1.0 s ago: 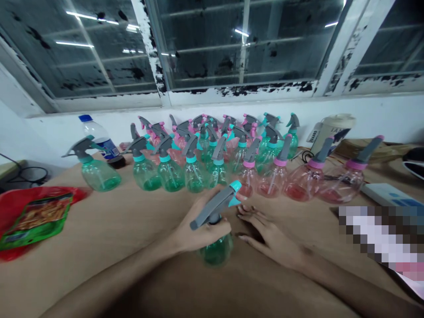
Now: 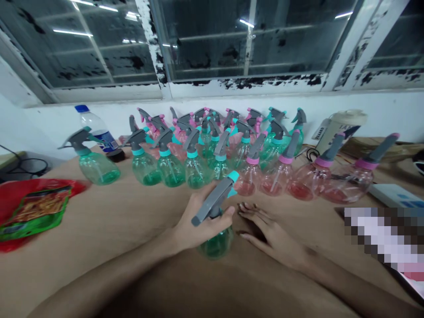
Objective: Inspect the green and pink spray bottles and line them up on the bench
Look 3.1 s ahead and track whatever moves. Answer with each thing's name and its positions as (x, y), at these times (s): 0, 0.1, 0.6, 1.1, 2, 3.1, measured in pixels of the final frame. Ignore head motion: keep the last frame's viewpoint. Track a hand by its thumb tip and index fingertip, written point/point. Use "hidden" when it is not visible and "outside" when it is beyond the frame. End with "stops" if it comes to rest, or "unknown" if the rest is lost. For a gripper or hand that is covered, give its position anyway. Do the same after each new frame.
green spray bottle with grey trigger head: (216, 224) (216, 224) (214, 225) (215, 221) (209, 208) (209, 209)
left hand: (232, 209)/(232, 195) (233, 211)/(232, 196) (237, 208)/(232, 203) (234, 207)/(232, 194) (229, 195)/(225, 184) (227, 195)/(227, 179)

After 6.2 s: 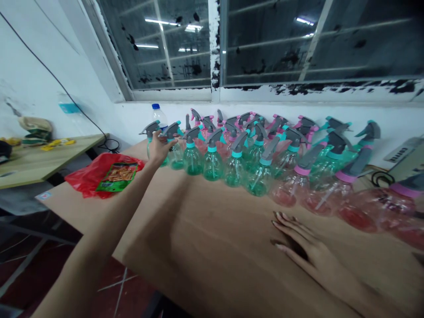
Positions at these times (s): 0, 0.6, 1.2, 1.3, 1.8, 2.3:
green spray bottle with grey trigger head: (193, 155) (192, 155) (198, 195) (205, 206) (228, 227) (232, 226)
left hand: (175, 141)/(162, 131) (194, 147)/(186, 147) (199, 186)/(184, 198) (208, 197)/(187, 208) (244, 231)/(238, 184) (260, 216)/(259, 196)

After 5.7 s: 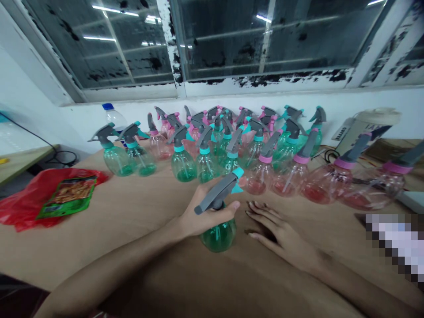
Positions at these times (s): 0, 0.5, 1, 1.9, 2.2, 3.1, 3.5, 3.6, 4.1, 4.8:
green spray bottle with grey trigger head: (218, 220) (219, 221) (219, 222) (217, 224) (191, 206) (143, 173) (154, 158) (155, 158) (158, 156) (158, 156)
right hand: (255, 236)/(246, 212) (255, 237)/(246, 213) (255, 237)/(246, 212) (254, 237)/(247, 213) (254, 236)/(246, 211) (254, 237)/(247, 214) (254, 237)/(246, 214) (254, 237)/(246, 215) (259, 232)/(247, 215) (270, 233)/(263, 201)

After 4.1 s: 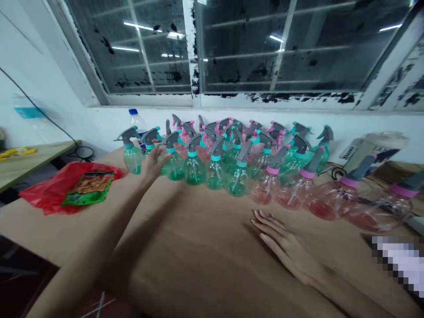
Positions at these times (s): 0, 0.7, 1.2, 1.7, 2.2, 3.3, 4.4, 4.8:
green spray bottle with grey trigger head: (194, 163) (194, 163) (190, 170) (219, 224) (225, 228) (234, 224) stops
left hand: (169, 155)/(162, 147) (201, 158)/(188, 154) (197, 165)/(182, 163) (232, 228)/(207, 207) (241, 235)/(231, 181) (256, 204)/(256, 203) (258, 203)/(256, 197) (256, 204)/(249, 204)
right hand: (264, 239)/(252, 222) (274, 242)/(269, 209) (263, 243)/(262, 211) (262, 242)/(258, 216) stops

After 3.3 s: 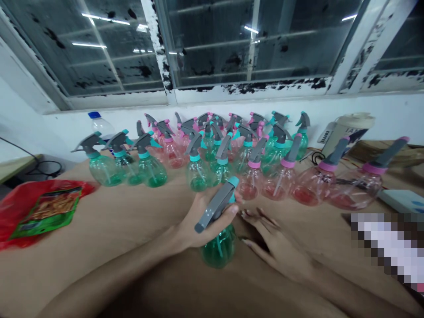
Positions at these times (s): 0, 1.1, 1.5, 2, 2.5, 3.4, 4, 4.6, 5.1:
left hand: (236, 208)/(237, 206) (237, 207)/(236, 200) (236, 209)/(229, 210) (235, 208)/(235, 206) (236, 211)/(238, 198) (234, 208)/(234, 206) (236, 213)/(237, 197) (237, 214)/(236, 199) (237, 209)/(237, 190)

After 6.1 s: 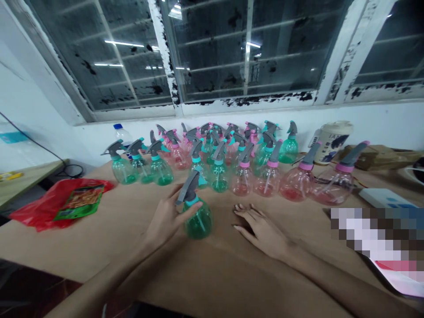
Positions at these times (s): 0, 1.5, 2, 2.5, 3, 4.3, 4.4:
green spray bottle with grey trigger head: (195, 211) (178, 166) stops
green spray bottle with grey trigger head: (197, 165) (197, 165) (196, 168) (199, 185) (206, 220) (211, 200) (211, 200)
left hand: (199, 202)/(197, 190) (174, 166)/(167, 157) (203, 166)/(191, 165) unknown

